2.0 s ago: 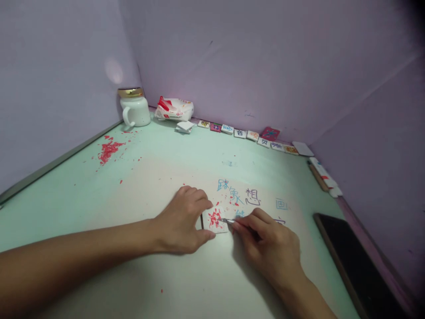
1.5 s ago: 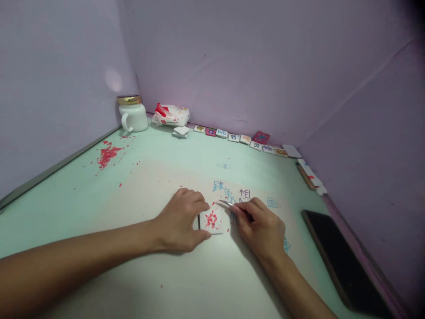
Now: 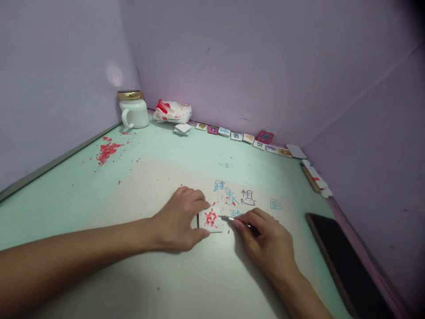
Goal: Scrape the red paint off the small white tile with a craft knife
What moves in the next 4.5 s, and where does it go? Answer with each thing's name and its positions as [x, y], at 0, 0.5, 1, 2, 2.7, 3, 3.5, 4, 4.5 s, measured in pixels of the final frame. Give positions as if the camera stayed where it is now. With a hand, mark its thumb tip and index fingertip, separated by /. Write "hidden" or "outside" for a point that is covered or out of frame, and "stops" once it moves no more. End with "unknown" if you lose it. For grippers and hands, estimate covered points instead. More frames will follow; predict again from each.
craft knife: [236, 222] [230, 228] [240, 208] [229, 212] [227, 223] [237, 208] [224, 226] [236, 209] [233, 214]
left hand: [206, 233]/[212, 214] [206, 233]/[211, 216] [205, 234]/[211, 217] [206, 234]/[212, 215] [207, 236]/[211, 215] [206, 231]/[212, 203] [208, 232]/[203, 208] [207, 233]/[203, 210] [207, 234]/[205, 211]
right hand: [237, 219]/[237, 222] [231, 225]/[232, 229] [241, 207]/[241, 210] [233, 209]/[234, 214] [228, 219]/[229, 225] [239, 208]/[239, 211] [226, 222]/[225, 226] [237, 209]/[238, 212] [235, 210]/[237, 215]

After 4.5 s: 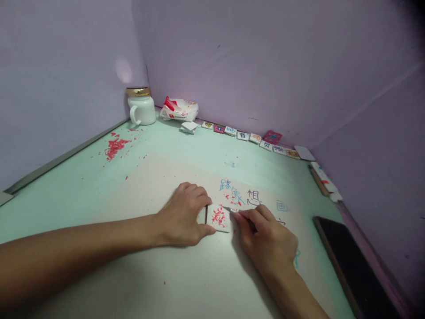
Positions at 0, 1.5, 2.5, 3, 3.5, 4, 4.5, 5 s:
craft knife: [238, 214] [241, 209] [239, 220] [242, 211] [231, 219] [235, 224] [239, 212] [232, 224]
right hand: [240, 210]/[243, 214] [243, 209]/[245, 214] [239, 217]/[238, 221] [241, 211]/[241, 215] [234, 214]/[234, 221] [236, 220]/[236, 224] [242, 209]/[243, 214] [235, 220]/[236, 226]

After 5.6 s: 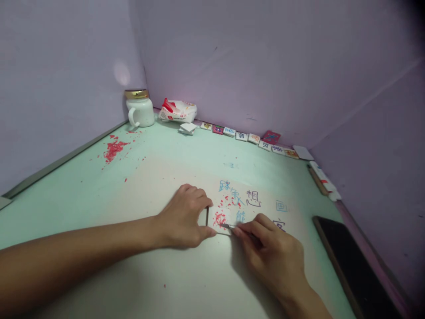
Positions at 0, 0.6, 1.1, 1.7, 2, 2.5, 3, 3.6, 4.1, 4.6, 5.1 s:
small white tile with red paint: [220, 221] [219, 220] [220, 220] [219, 218] [219, 216] [219, 217] [218, 216] [219, 218] [220, 218] [221, 210] [215, 212]
craft knife: [236, 229] [247, 215] [239, 226] [241, 224] [247, 208] [238, 227] [246, 210] [245, 208] [241, 216] [247, 210] [240, 218]
left hand: [214, 233]/[211, 211] [214, 232]/[211, 211] [214, 233]/[212, 212] [214, 231]/[210, 212] [213, 229]/[209, 209] [212, 228]/[212, 210] [210, 227]/[212, 207] [210, 227]/[216, 206] [211, 226]/[218, 209] [219, 223]/[217, 197] [210, 225]/[215, 205]
right hand: [240, 227]/[239, 232] [249, 214]/[250, 217] [241, 223]/[242, 230] [241, 221]/[241, 227] [248, 209]/[249, 212] [241, 224]/[238, 230] [247, 211]/[246, 215] [247, 208]/[246, 212] [241, 211]/[242, 217] [250, 210]/[247, 214] [244, 220]/[240, 222]

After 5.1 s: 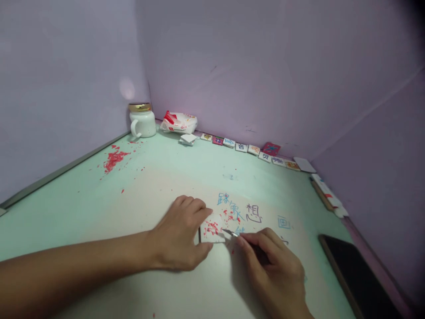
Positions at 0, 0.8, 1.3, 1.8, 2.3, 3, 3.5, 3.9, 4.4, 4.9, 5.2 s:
craft knife: [239, 237] [234, 232] [231, 241] [238, 236] [236, 238] [232, 241] [239, 225] [240, 235] [230, 242] [236, 235] [226, 245]
left hand: [207, 243]/[213, 220] [207, 243]/[213, 226] [209, 245]/[212, 223] [208, 245]/[212, 220] [209, 247]/[212, 224] [210, 247]/[213, 225] [208, 245]/[213, 224] [208, 246]/[215, 221] [210, 249]/[216, 224] [208, 249]/[215, 222] [211, 250]/[216, 223]
right hand: [243, 238]/[239, 241] [235, 229]/[235, 236] [234, 238]/[232, 243] [239, 234]/[239, 238] [235, 233]/[239, 241] [234, 236]/[238, 246] [240, 223]/[243, 231] [243, 233]/[242, 238] [231, 238]/[234, 246] [237, 232]/[238, 237] [230, 242]/[230, 250]

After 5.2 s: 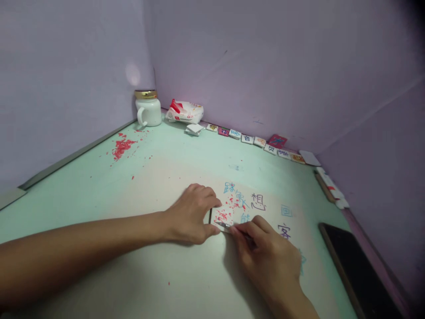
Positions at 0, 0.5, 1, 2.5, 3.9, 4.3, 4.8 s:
craft knife: [232, 228] [238, 223] [231, 229] [247, 211] [234, 228] [235, 226] [242, 220]
left hand: [218, 232]/[222, 208] [221, 236]/[215, 211] [224, 240]/[221, 202] [225, 238]/[214, 209] [216, 235]/[216, 210] [218, 233]/[211, 212] [222, 236]/[211, 210]
right hand: [236, 225]/[235, 232] [240, 218]/[243, 225] [236, 226]/[234, 231] [250, 210]/[251, 214] [235, 224]/[237, 232] [236, 221]/[238, 230] [242, 216]/[244, 221]

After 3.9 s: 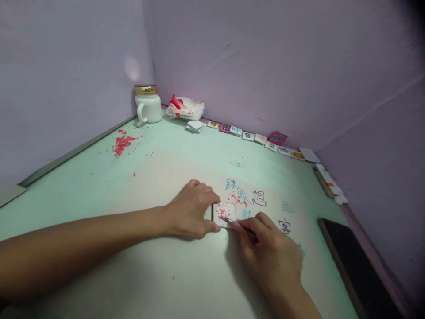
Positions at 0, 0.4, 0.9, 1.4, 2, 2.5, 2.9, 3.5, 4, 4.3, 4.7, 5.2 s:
small white tile with red paint: [224, 214] [223, 212] [224, 212] [224, 212] [223, 212] [222, 209] [222, 207] [220, 201] [220, 201] [219, 201] [219, 203] [213, 177]
craft knife: [236, 223] [237, 221] [244, 216] [241, 208] [238, 211] [234, 226] [235, 223] [235, 211] [231, 216] [239, 207] [236, 208] [261, 201]
left hand: [218, 230]/[218, 206] [220, 228]/[213, 208] [224, 232]/[212, 206] [223, 228]/[213, 206] [222, 228]/[213, 206] [223, 228]/[212, 205] [221, 221]/[209, 208] [221, 212]/[208, 201] [219, 212]/[207, 201] [218, 213]/[207, 203] [215, 213]/[207, 204] [206, 169]/[197, 182]
right hand: [237, 220]/[238, 227] [238, 217]/[240, 226] [244, 212]/[245, 216] [242, 207]/[246, 213] [241, 208]/[244, 216] [238, 223]/[238, 230] [237, 220]/[239, 228] [236, 209]/[240, 216] [235, 213]/[237, 220] [245, 204]/[247, 211] [240, 206]/[241, 213] [264, 200]/[260, 205]

